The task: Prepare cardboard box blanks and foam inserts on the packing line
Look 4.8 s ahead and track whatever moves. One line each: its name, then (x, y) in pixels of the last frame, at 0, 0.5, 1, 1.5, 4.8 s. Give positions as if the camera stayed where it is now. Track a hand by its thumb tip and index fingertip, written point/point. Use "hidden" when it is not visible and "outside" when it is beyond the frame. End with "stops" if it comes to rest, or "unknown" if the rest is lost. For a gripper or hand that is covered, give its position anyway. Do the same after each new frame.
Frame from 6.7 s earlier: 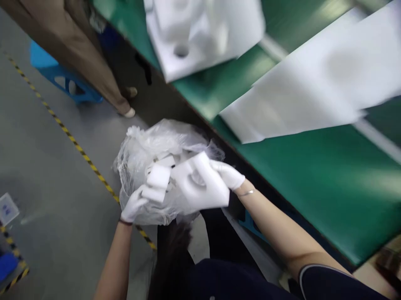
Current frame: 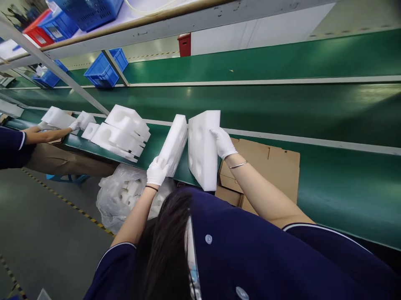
white foam insert block with round holes: (173, 146) (176, 134) (182, 144) (187, 159) (192, 160)
white foam strip with two holes: (204, 150) (198, 149) (193, 149) hidden hidden
left hand: (166, 165)/(164, 160) (162, 153)/(160, 147) (189, 172)/(175, 157) (168, 181)/(162, 160) (166, 164)/(164, 158)

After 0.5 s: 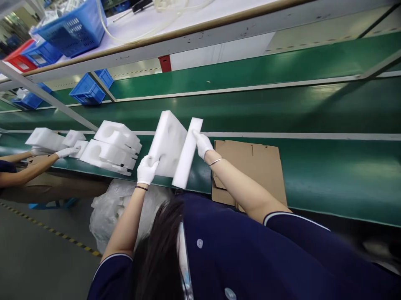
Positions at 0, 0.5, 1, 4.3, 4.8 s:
white foam insert block with round holes: (167, 143) (173, 152) (179, 166) (185, 167) (184, 165)
left hand: (155, 163)/(152, 158) (183, 179)/(168, 166) (164, 191)/(155, 171) (160, 174)/(157, 168) (183, 171)/(184, 160)

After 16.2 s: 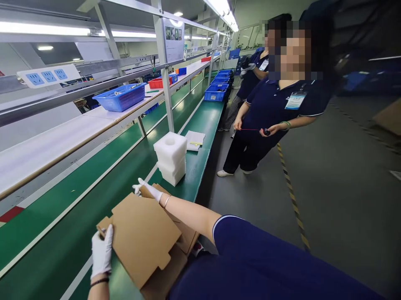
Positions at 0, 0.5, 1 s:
brown cardboard box blank: (139, 236) (157, 254) (164, 255)

